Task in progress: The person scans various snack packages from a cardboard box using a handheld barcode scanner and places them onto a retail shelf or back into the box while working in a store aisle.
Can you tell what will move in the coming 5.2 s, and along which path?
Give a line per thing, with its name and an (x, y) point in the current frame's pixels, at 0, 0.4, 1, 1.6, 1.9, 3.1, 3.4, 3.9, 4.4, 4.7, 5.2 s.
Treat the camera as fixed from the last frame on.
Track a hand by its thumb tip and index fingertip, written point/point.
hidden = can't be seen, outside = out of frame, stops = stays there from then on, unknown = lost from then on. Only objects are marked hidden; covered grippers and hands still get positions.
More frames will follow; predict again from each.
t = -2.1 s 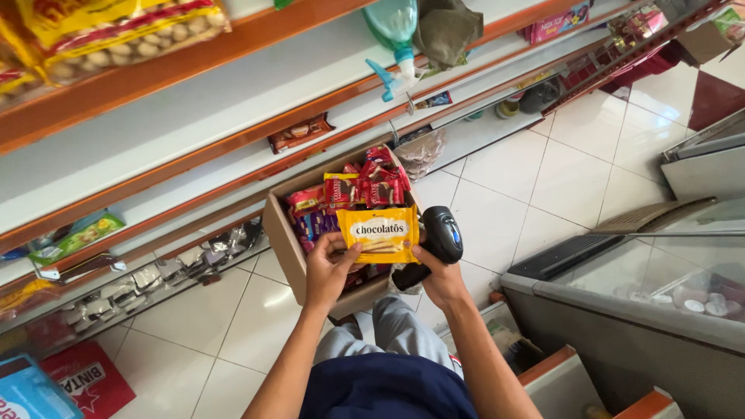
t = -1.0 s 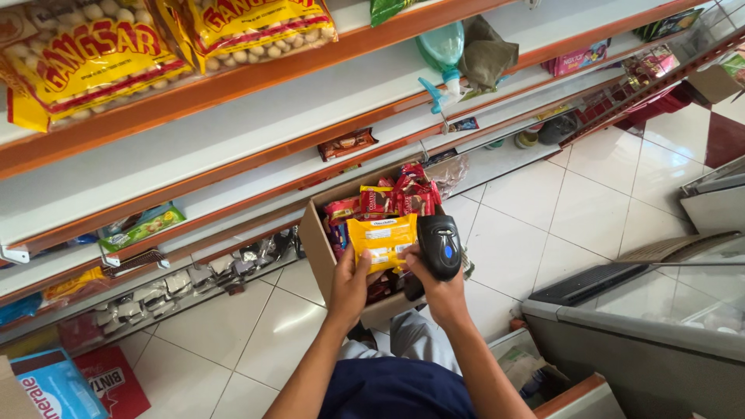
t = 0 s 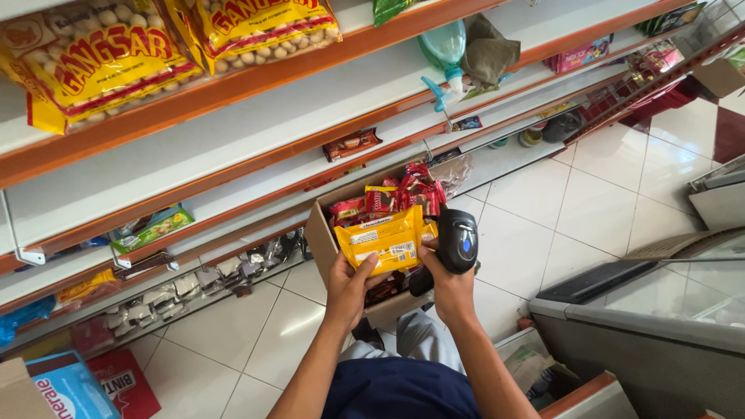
black handheld barcode scanner: (455, 242) (450, 238) (451, 234) (453, 240) (434, 240) (432, 268) (485, 235) (526, 186) (560, 187) (598, 181) (716, 125)
yellow Chocolatos wafer pack: (382, 242) (380, 242) (399, 248) (386, 259) (395, 258) (404, 220) (422, 206) (465, 207) (499, 212) (542, 197) (652, 124)
left hand: (373, 256)/(371, 243) (373, 257)/(370, 244) (382, 254)/(354, 212) (384, 240)/(376, 233) (387, 251)/(380, 243) (368, 235)/(367, 236) (420, 254)/(411, 254) (425, 209)/(387, 174) (460, 208)/(443, 187) (500, 193)/(488, 186) (592, 128)/(576, 136)
right hand: (422, 252)/(428, 243) (420, 251)/(424, 246) (428, 257)/(431, 248) (422, 253)/(426, 247) (404, 257)/(422, 241) (403, 282)/(407, 275) (450, 251)/(458, 221) (493, 212)/(495, 189) (523, 205)/(531, 188) (560, 201)/(569, 184) (668, 142)/(687, 125)

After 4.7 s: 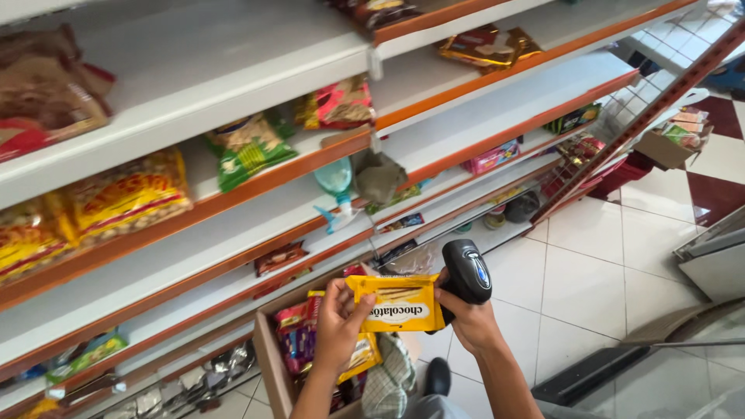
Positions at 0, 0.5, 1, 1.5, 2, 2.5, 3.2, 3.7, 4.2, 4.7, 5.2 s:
black handheld barcode scanner: (466, 272) (561, 208) (625, 149) (675, 56) outside outside outside outside (612, 66) (445, 266) (421, 314)
yellow Chocolatos wafer pack: (396, 303) (485, 222) (573, 146) (637, 22) outside outside outside outside outside hidden hidden
yellow Chocolatos wafer pack: (361, 354) (361, 354) (361, 354) (361, 354) (361, 354) (361, 354) (361, 354) (361, 354) (361, 354) (361, 354) (344, 341)
left hand: (370, 297)/(363, 290) (448, 226)/(437, 234) (549, 178)/(525, 149) (607, 67)/(606, 55) outside outside outside outside (614, 81)/(614, 78) (426, 318)/(426, 318) (369, 344)/(332, 355)
right hand: (435, 295)/(442, 278) (524, 227)/(536, 210) (584, 162)/(597, 151) (638, 69)/(642, 47) outside outside outside outside (591, 87)/(577, 72) (449, 282)/(440, 281) (423, 332)/(420, 330)

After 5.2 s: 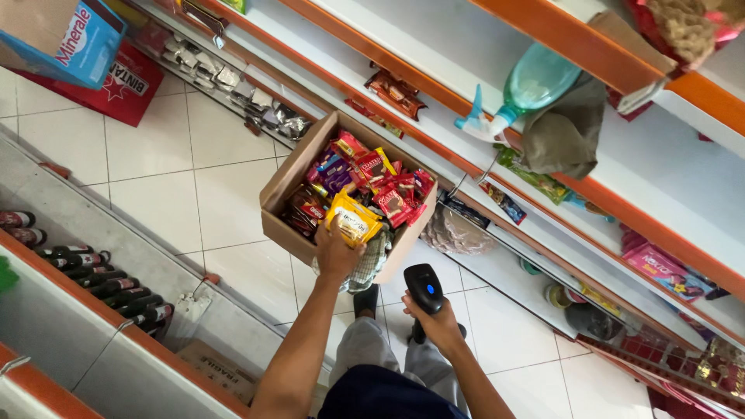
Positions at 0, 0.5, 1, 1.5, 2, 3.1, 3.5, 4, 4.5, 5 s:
black handheld barcode scanner: (424, 289) (413, 279) (481, 268) (569, 298) (578, 311) (556, 321) (529, 325) (646, 365) (707, 404) outside
yellow Chocolatos wafer pack: (353, 219) (357, 214) (425, 255) (509, 261) (529, 264) (513, 238) (524, 234) (590, 332) (638, 404) outside
left hand: (365, 247)/(335, 214) (368, 245)/(343, 205) (400, 266)/(424, 251) (477, 258)/(486, 257) (504, 274)/(503, 259) (509, 267)/(507, 249) (520, 266)/(515, 231) (558, 343)/(590, 320) (643, 341)/(645, 326) outside/(736, 381)
right hand: (405, 300)/(406, 294) (395, 290)/(397, 287) (454, 270)/(461, 256) (532, 289)/(541, 283) (540, 301)/(548, 299) (523, 315)/(521, 316) (499, 326)/(490, 328) (623, 367)/(613, 345) (653, 403)/(662, 377) outside

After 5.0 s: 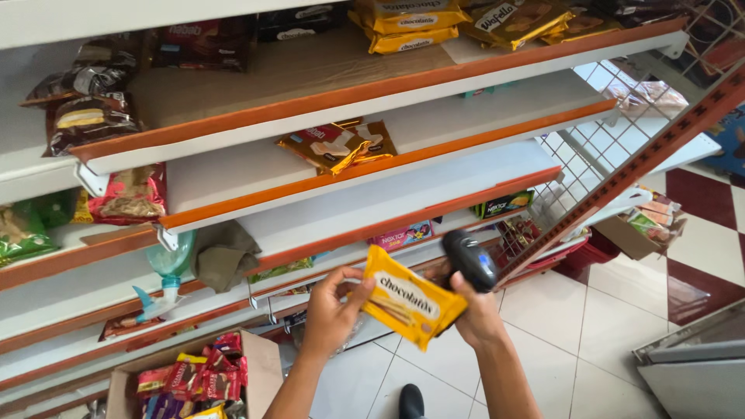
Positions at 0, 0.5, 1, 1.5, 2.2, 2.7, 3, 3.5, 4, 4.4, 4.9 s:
black handheld barcode scanner: (469, 262) (513, 223) (540, 149) (534, 60) (499, 47) (491, 107) (382, 225) (310, 355) (284, 382) (285, 364) (297, 322)
yellow Chocolatos wafer pack: (407, 298) (420, 214) (445, 128) (442, 18) (435, 14) (452, 14) (452, 14) hidden hidden hidden hidden
yellow Chocolatos wafer pack: (207, 414) (207, 414) (207, 414) (207, 414) (207, 414) (207, 414) (207, 414) (207, 414) (237, 375) (212, 375) (231, 347)
left hand: (371, 283)/(369, 283) (400, 233)/(395, 240) (428, 155)/(404, 141) (431, 60)/(418, 44) (422, 60)/(417, 52) (424, 115)/(422, 112) (329, 272)/(329, 270) (245, 412)/(243, 411) (226, 382)/(212, 388) (194, 400)/(203, 395) (208, 369)/(220, 369)
right hand: (454, 278)/(443, 266) (473, 236)/(481, 217) (492, 158)/(505, 142) (495, 75)/(494, 60) (475, 68)/(490, 49) (448, 126)/(451, 96) (360, 253)/(344, 228) (301, 375)/(298, 367) (278, 407)/(279, 400) (275, 388)/(277, 379) (275, 343)/(280, 331)

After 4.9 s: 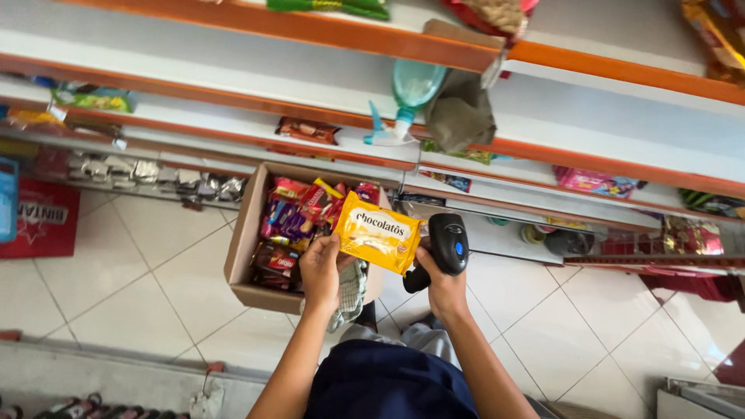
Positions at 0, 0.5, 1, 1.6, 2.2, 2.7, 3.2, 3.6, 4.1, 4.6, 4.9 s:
black handheld barcode scanner: (447, 244) (473, 257) (461, 259) (355, 277) (375, 273) (393, 277) (397, 275) (363, 284) (381, 273) (405, 264) (438, 257)
yellow Chocolatos wafer pack: (378, 234) (413, 249) (405, 260) (288, 313) (323, 276) (333, 259) (351, 281) (330, 289) (285, 301) (352, 287) (391, 276)
green checkered cloth: (348, 296) (348, 296) (348, 296) (334, 293) (341, 287) (359, 290) (384, 244) (350, 262) (337, 289) (383, 311) (383, 311)
left hand: (334, 239)/(343, 244) (366, 237)/(372, 238) (373, 259)/(358, 239) (307, 317)/(298, 307) (335, 283)/(328, 267) (326, 266)/(330, 246) (337, 271)/(349, 252) (335, 295)/(334, 273) (274, 305)/(298, 281) (356, 289)/(337, 260) (381, 276)/(362, 254)
right hand: (417, 252)/(422, 243) (441, 268)/(452, 251) (432, 272)/(439, 248) (356, 292)/(363, 277) (357, 297)/(358, 282) (374, 297)/(392, 287) (375, 305)/(377, 274) (355, 311)/(357, 297) (376, 294)/(382, 290) (386, 278)/(387, 275) (409, 269)/(417, 261)

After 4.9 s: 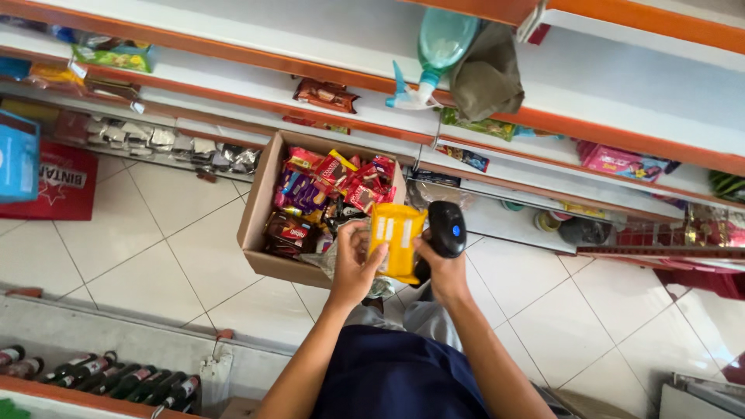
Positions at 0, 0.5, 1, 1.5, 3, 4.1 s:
black handheld barcode scanner: (446, 230) (444, 261) (439, 280) (550, 235) outside outside
yellow Chocolatos wafer pack: (396, 242) (393, 219) (410, 223) (468, 223) outside outside
left hand: (386, 245)/(368, 222) (383, 221)/(376, 200) (397, 225)/(395, 201) (459, 258)/(477, 251) outside outside
right hand: (415, 242)/(424, 234) (433, 291)/(445, 272) (435, 311)/(444, 290) (533, 249)/(527, 221) outside outside

